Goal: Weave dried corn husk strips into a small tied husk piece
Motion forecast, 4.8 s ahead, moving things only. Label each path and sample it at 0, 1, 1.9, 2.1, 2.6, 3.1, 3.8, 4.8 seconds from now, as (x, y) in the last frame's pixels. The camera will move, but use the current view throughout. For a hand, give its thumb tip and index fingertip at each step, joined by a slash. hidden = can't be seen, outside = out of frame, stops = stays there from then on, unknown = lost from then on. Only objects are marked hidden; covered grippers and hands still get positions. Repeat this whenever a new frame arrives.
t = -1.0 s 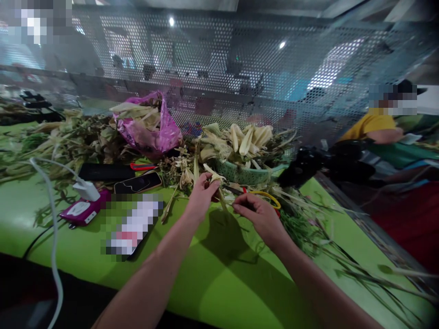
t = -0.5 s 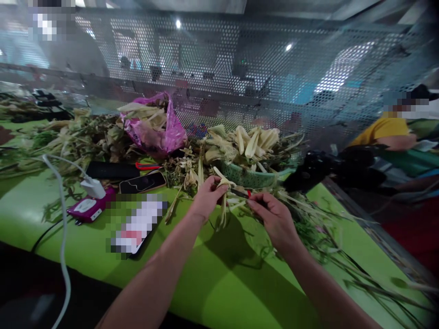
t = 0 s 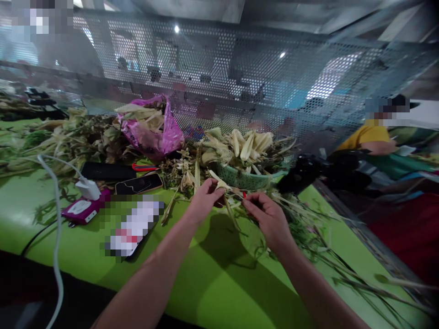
small woven corn husk piece: (222, 185) (220, 187) (218, 186) (217, 185) (217, 183) (218, 182) (228, 185) (236, 192)
left hand: (228, 188)/(222, 188) (224, 187)/(218, 186) (222, 186)/(218, 184) (221, 186)/(217, 184) (220, 186)/(218, 184) (221, 184)/(218, 183) (230, 190)/(227, 187) (240, 197)/(236, 195)
right hand: (245, 201)/(245, 202) (238, 208)/(238, 213) (236, 209)/(236, 215) (234, 211)/(234, 216) (232, 211)/(232, 216) (230, 216)/(230, 220) (231, 208)/(233, 208) (245, 201)/(244, 194)

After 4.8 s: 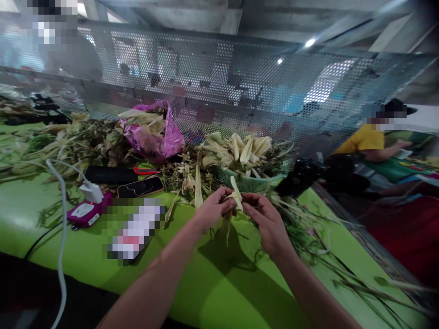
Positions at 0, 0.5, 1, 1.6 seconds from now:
small woven corn husk piece: (236, 196) (241, 199) stops
left hand: (240, 200)/(237, 198) (244, 208)/(243, 203) (247, 210)/(248, 210) (245, 206)/(244, 207)
right hand: (245, 204)/(244, 197) (249, 204)/(246, 203) (251, 204)/(247, 202) (251, 204)/(250, 205)

